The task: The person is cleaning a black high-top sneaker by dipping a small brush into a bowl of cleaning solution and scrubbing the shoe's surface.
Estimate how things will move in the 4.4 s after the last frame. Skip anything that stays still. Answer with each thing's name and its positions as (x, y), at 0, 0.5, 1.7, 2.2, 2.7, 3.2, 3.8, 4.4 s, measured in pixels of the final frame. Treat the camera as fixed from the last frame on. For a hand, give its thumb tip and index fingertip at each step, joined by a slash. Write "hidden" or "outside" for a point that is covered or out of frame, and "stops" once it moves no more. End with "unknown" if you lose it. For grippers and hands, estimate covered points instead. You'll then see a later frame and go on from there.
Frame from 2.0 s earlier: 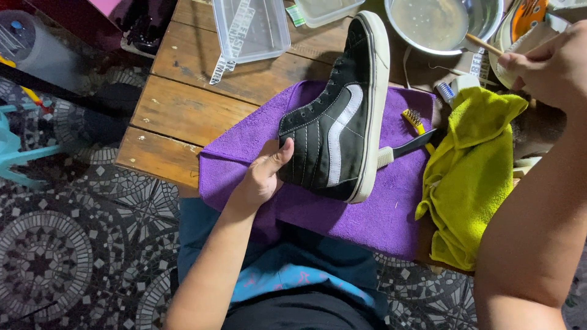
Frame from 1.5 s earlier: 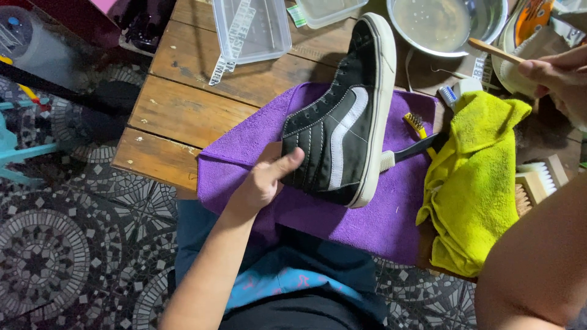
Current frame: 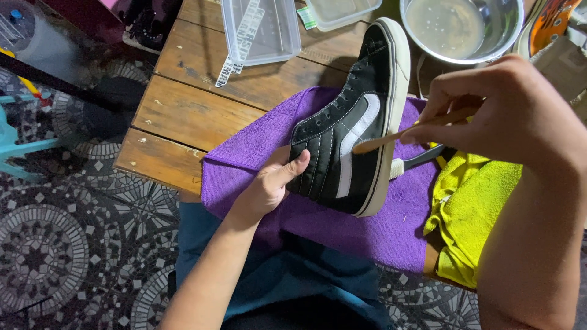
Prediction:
wooden toothbrush: (415, 129) (418, 132) (423, 118) (415, 129) (435, 113) (422, 127) (425, 129) (429, 128)
left hand: (300, 173)/(310, 154) (304, 168)/(317, 149) (307, 152)/(328, 136) (306, 155)/(326, 141) stops
right hand: (405, 143)/(432, 127) (407, 144)/(435, 131) (411, 129)/(444, 117) (405, 136)/(435, 122) (412, 124)/(453, 114) (406, 132)/(441, 124) (404, 128)/(445, 131) (408, 131)/(451, 126)

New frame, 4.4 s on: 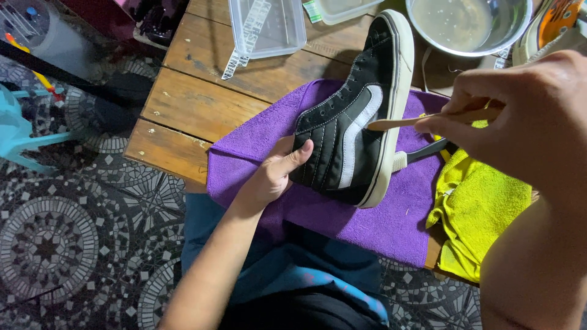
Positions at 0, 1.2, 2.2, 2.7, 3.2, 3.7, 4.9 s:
wooden toothbrush: (431, 119) (422, 146) (431, 116) (411, 139) (406, 132) (396, 143) (398, 161)
right hand: (410, 122)/(453, 117) (412, 147)/(456, 138) (417, 130)/(444, 115) (400, 143)/(433, 130) (381, 157)/(423, 124) (377, 161)/(412, 133) (385, 170)/(434, 149)

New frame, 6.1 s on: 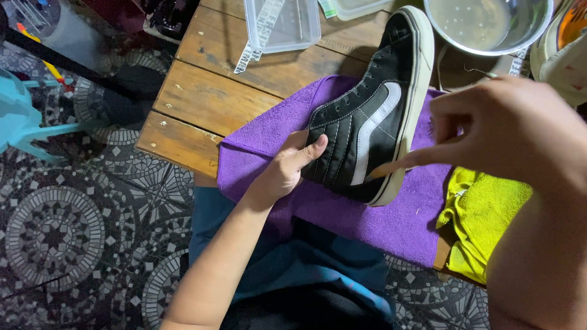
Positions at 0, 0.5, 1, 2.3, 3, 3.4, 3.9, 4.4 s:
wooden toothbrush: (413, 158) (407, 167) (421, 144) (404, 164) (410, 156) (423, 133) (414, 145) (413, 142)
right hand: (399, 167)/(458, 147) (394, 176)/(449, 154) (400, 162)/(462, 139) (385, 171)/(441, 147) (386, 167)/(442, 143) (393, 150)/(451, 133) (395, 154)/(438, 135) (395, 156)/(438, 135)

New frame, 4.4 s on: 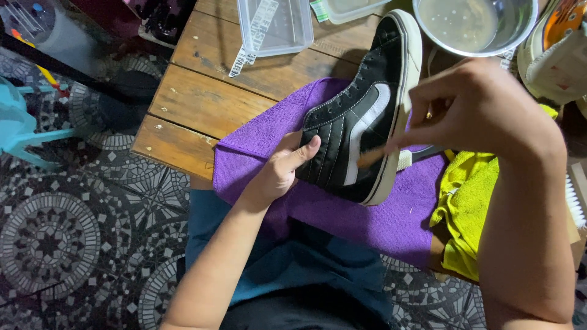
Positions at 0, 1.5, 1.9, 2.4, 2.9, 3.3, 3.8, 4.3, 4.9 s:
wooden toothbrush: (404, 140) (409, 131) (408, 132) (416, 110) (428, 92) (410, 112) (437, 79) (441, 78) (423, 88)
right hand: (387, 154)/(428, 133) (389, 143)/(426, 123) (391, 139)/(426, 122) (394, 121)/(443, 103) (403, 104)/(448, 89) (392, 123)/(426, 105) (408, 91)/(459, 74) (417, 86)/(458, 76) (405, 84)/(446, 73)

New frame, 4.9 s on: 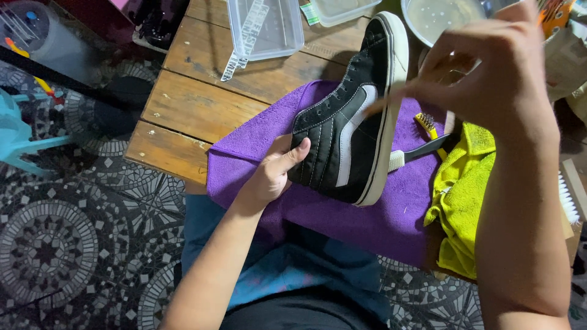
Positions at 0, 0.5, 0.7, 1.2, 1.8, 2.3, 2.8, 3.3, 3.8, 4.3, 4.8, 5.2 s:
wooden toothbrush: (413, 88) (417, 76) (390, 109) (386, 120) (384, 107) (385, 114) (369, 131) (361, 130) (378, 106) (358, 134) (350, 146) (346, 153)
left hand: (308, 140)/(330, 129) (307, 140)/(331, 128) (307, 140)/(328, 125) (304, 130)/(320, 121) (301, 127)/(323, 121) (304, 128)/(325, 126) (303, 126)/(321, 128) (302, 130)/(317, 127) (303, 130)/(319, 125) (304, 132)/(318, 129) (307, 128)/(323, 123) (303, 125)/(305, 133)
right hand: (395, 85)/(435, 73) (386, 90)/(436, 75) (372, 116)/(413, 100) (398, 131)/(401, 121) (419, 131)/(396, 115) (414, 154)/(393, 122) (404, 169)/(378, 129) (388, 178)/(368, 121) (401, 151)/(373, 95) (389, 184)/(363, 135) (381, 189)/(351, 139) (362, 153)/(342, 150)

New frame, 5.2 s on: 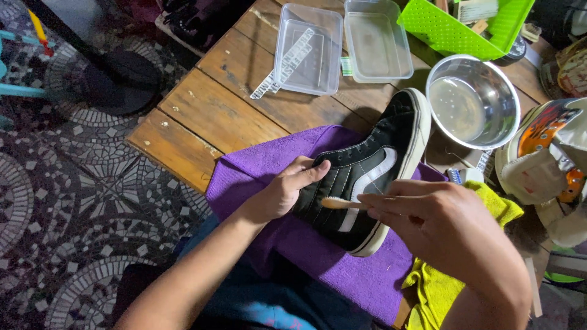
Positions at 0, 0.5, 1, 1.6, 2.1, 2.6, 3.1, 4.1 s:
wooden toothbrush: (367, 205) (371, 205) (385, 182) (380, 203) (390, 181) (340, 208) (352, 194) (353, 211)
left hand: (324, 164)/(322, 171) (331, 161)/(299, 175) (331, 162)/(302, 178) (332, 163)/(299, 177) (327, 160)/(303, 176) (318, 160)/(333, 158) (319, 158)/(326, 167) (319, 162)/(331, 162)
right hand: (383, 211)/(364, 202) (380, 212)/(367, 201) (394, 196)/(379, 183) (390, 208)/(378, 202) (397, 191)/(381, 186) (354, 214)/(334, 207) (361, 202)/(345, 195) (383, 206)/(353, 205)

